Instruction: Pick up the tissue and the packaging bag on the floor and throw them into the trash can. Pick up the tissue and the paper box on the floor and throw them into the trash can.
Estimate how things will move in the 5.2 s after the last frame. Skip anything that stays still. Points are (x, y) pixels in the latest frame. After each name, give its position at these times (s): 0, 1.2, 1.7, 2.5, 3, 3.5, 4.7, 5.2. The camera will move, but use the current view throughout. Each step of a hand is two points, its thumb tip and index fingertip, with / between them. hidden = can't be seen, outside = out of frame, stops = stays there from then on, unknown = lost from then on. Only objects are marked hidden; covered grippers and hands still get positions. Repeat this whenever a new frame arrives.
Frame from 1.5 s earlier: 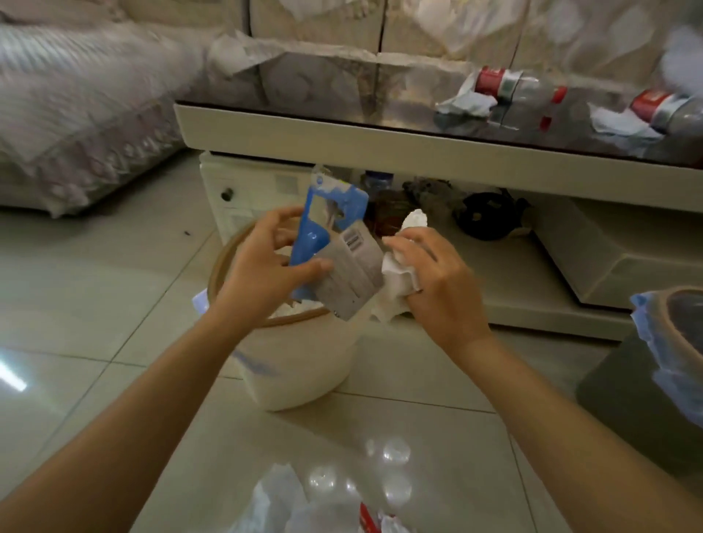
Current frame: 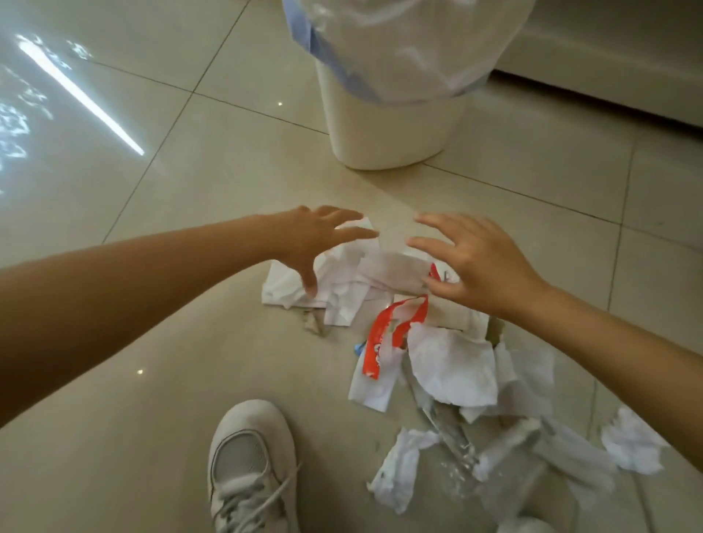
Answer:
creased white tissue: (308, 277) (281, 293) (324, 210) outside outside hidden hidden hidden
smooth white tissue: (391, 271) (343, 267) (381, 189) outside outside hidden hidden hidden
large rounded white tissue: (453, 365) (453, 365) (453, 365) (453, 365) (453, 365) (453, 365) (457, 319) (455, 322)
folded white tissue sheet: (500, 385) (500, 385) (500, 385) (500, 385) (500, 385) (500, 385) (500, 385) (509, 360)
left hand: (311, 292)/(373, 228) (292, 255)/(304, 251) (314, 174)/(320, 169) outside (473, 51)/outside (464, 331)/(506, 259) (446, 302)/(465, 296) (456, 310)/(467, 285)
right hand: (424, 277)/(414, 242) (362, 279)/(358, 279) (424, 192)/(409, 190) outside (492, 45)/outside (545, 340)/(553, 302) (505, 364)/(511, 332) (513, 375)/(525, 333)

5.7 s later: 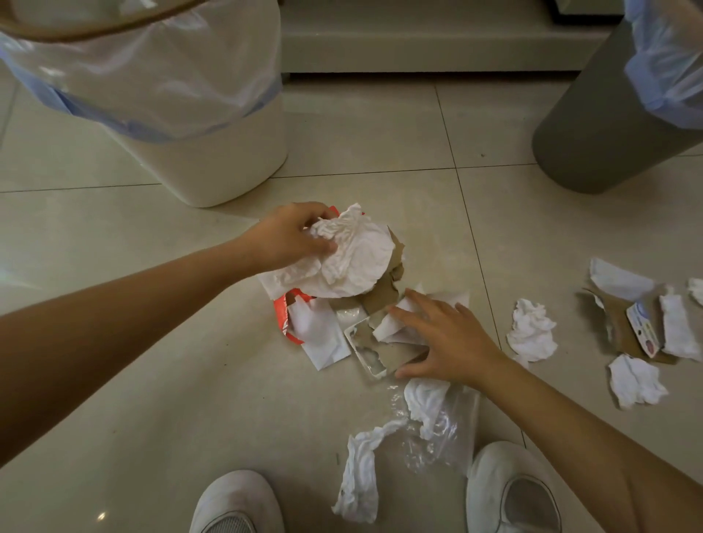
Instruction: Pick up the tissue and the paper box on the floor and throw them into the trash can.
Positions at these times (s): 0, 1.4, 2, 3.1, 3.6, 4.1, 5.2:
large rounded white tissue: (346, 255) (326, 222) (285, 78) hidden (139, 7) stops
folded white tissue sheet: (404, 319) (373, 278) (378, 91) outside outside stops
long red packaging strip: (286, 313) (286, 313) (286, 313) (286, 313) (286, 313) (296, 288) (313, 251)
torn brown cardboard piece: (384, 280) (384, 280) (384, 280) (384, 280) (384, 280) (384, 280) (320, 246)
white rectangular paper: (321, 335) (321, 335) (321, 335) (321, 335) (321, 335) (321, 335) (308, 218)
left hand: (336, 244)/(339, 227) (289, 225)/(299, 200) (218, 100)/(220, 57) outside (257, 139)/(250, 89) (318, 267)/(290, 184) (320, 237)/(327, 194)
right hand: (395, 372)/(387, 303) (418, 337)/(382, 304) (389, 159)/(365, 117) outside (268, 140)/(271, 100) (356, 254)/(364, 203) (331, 244)/(365, 203)

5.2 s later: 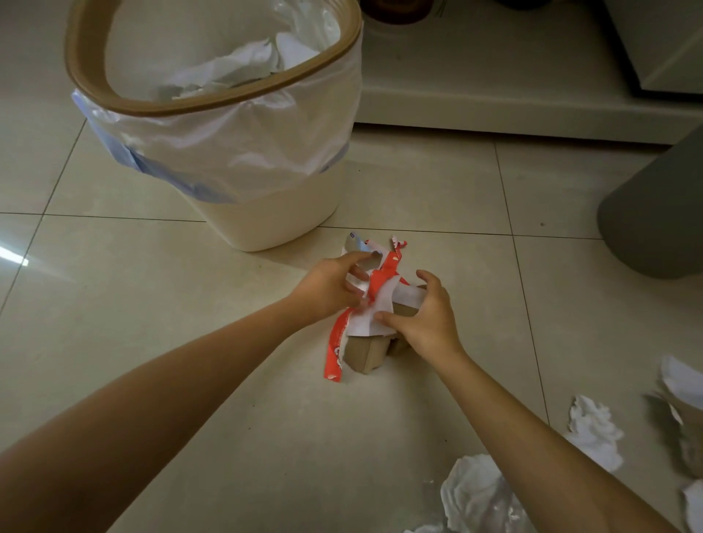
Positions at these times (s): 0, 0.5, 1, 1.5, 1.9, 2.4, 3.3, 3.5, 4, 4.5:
long red packaging strip: (354, 311) (364, 300) (387, 308) (381, 287) (392, 206) outside (196, 75) stops
small red wrapper: (375, 256) (375, 256) (375, 256) (375, 256) (375, 256) (375, 256) (375, 256) (375, 256) (466, 300) (620, 417)
torn brown cardboard piece: (379, 339) (374, 337) (367, 348) (394, 353) (404, 299) outside (260, 75) stops
white rectangular paper: (373, 313) (375, 312) (382, 326) (401, 317) (406, 259) outside (254, 38) stops
left hand: (365, 300)/(377, 255) (374, 301)/(377, 249) (384, 315)/(387, 277) (387, 277)/(386, 275) (357, 204)/(362, 190) outside (352, 188)/(366, 147) (411, 282)/(438, 236) (486, 320)/(486, 312) (660, 512)/(656, 442)
right hand: (376, 310)/(416, 268) (388, 308)/(436, 287) (391, 319)/(415, 303) (421, 328)/(437, 298) (437, 270)/(451, 232) outside (384, 212)/(382, 162) (486, 321)/(484, 282) (593, 453)/(595, 415) (686, 509)/outside

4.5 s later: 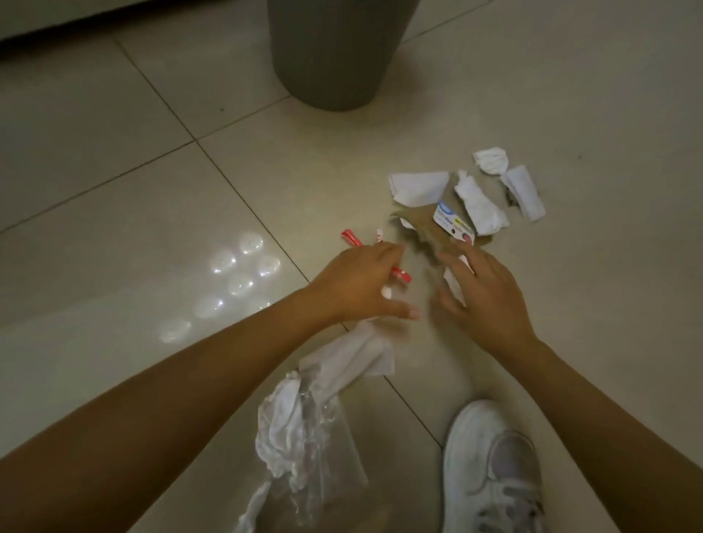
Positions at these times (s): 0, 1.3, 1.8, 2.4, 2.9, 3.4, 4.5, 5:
small red wrapper: (376, 255) (320, 227) (334, 246) (201, 164) outside hidden hidden outside
clear plastic bag: (324, 451) (324, 451) (350, 355) (192, 272) outside hidden (88, 316) (88, 316)
crumpled oblong white tissue: (281, 429) (281, 429) (281, 429) (246, 286) (276, 287) stops
crumpled white tissue: hidden (344, 258) (343, 264) (180, 179) hidden hidden hidden hidden
crumpled white tissue: (456, 280) hidden (476, 283) stops
flattened paper box with printed label: (442, 224) (390, 251) (389, 244) (292, 177) outside hidden hidden hidden
narrow crumpled white tissue: (480, 204) (442, 212) (419, 214) (296, 110) hidden hidden hidden hidden
thin white tissue sheet: (351, 357) (341, 301) (324, 292) hidden hidden hidden hidden (365, 260)
left hand: (418, 314)/(403, 257) (348, 307)/(340, 208) (314, 281)/(325, 260) (159, 204)/(156, 146) unknown
right hand: (443, 291)/(441, 255) (383, 286)/(409, 208) (409, 280)/(395, 226) (291, 182)/(282, 128) unknown

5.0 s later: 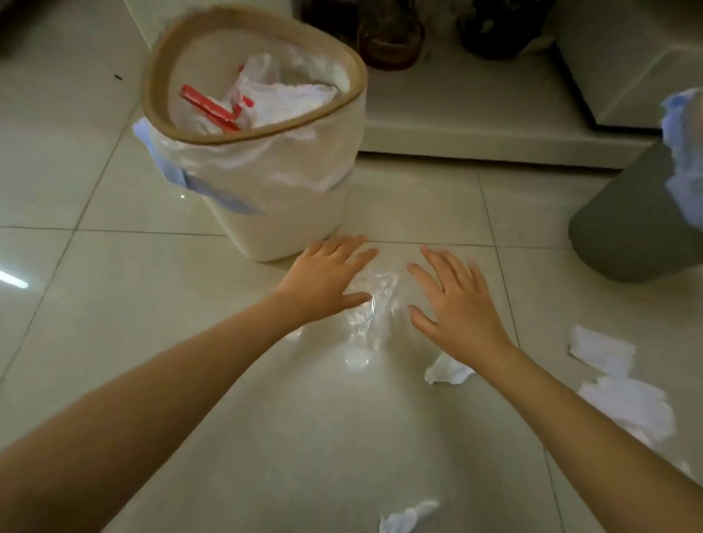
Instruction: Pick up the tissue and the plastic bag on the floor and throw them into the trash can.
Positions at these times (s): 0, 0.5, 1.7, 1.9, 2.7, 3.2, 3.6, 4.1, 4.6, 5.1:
clear plastic bag: (373, 308) (396, 302) (547, 385) (601, 415) (564, 366) (632, 427) (605, 414) (504, 242) (268, 44) (244, 72)
crumpled oblong white tissue: (448, 370) (448, 370) (448, 370) (448, 370) (477, 332) (523, 384) (500, 373) hidden hidden hidden
crumpled white tissue: (687, 508) (687, 508) (687, 508) (687, 508) (687, 508) (667, 532) hidden hidden hidden hidden
flat white tissue: (602, 351) (602, 351) (602, 351) (602, 351) (601, 343) (652, 389) (627, 381) (529, 191) outside (228, 70)
thin white tissue sheet: (629, 407) (629, 407) (658, 413) (672, 413) (646, 415) (696, 504) (649, 461) (558, 257) (332, 12) (298, 91)
left hand: (371, 295)/(373, 246) (395, 317)/(405, 282) (561, 381)/(585, 353) (612, 413)/(641, 384) (589, 353)/(584, 334) (643, 410)/(643, 380) (609, 385)/(633, 376) (505, 214)/(526, 190) (224, 5)/outside (272, 62)/(282, 36)
right hand: (410, 306)/(412, 267) (477, 381)/(483, 342) (614, 448)/(629, 405) (651, 462)/(669, 422) (630, 447)/(623, 414) outside/(690, 512) (640, 505)/(644, 471) (557, 292)/(564, 253) (322, 48)/outside (289, 105)/(297, 67)

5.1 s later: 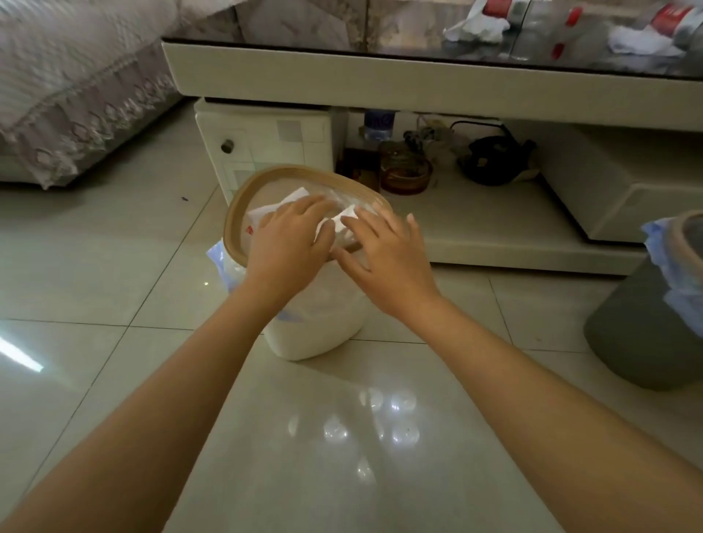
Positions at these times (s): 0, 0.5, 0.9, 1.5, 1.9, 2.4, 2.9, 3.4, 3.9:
clear plastic bag: (318, 224) (309, 243) stops
long twisted white tissue: outside outside outside outside outside (700, 507) outside (697, 463) (575, 403)
small round tissue wad: outside outside outside outside outside outside outside outside (604, 472)
small folded white tissue: outside outside outside outside outside outside outside outside (619, 489)
left hand: (326, 215)/(333, 195) (450, 407)/(461, 374) outside outside outside outside/(702, 529) outside (668, 483)/(671, 484) (538, 412)/(559, 411)
right hand: (337, 244)/(342, 215) (485, 446)/(484, 399) outside outside outside outside outside outside (616, 499)/(612, 488)

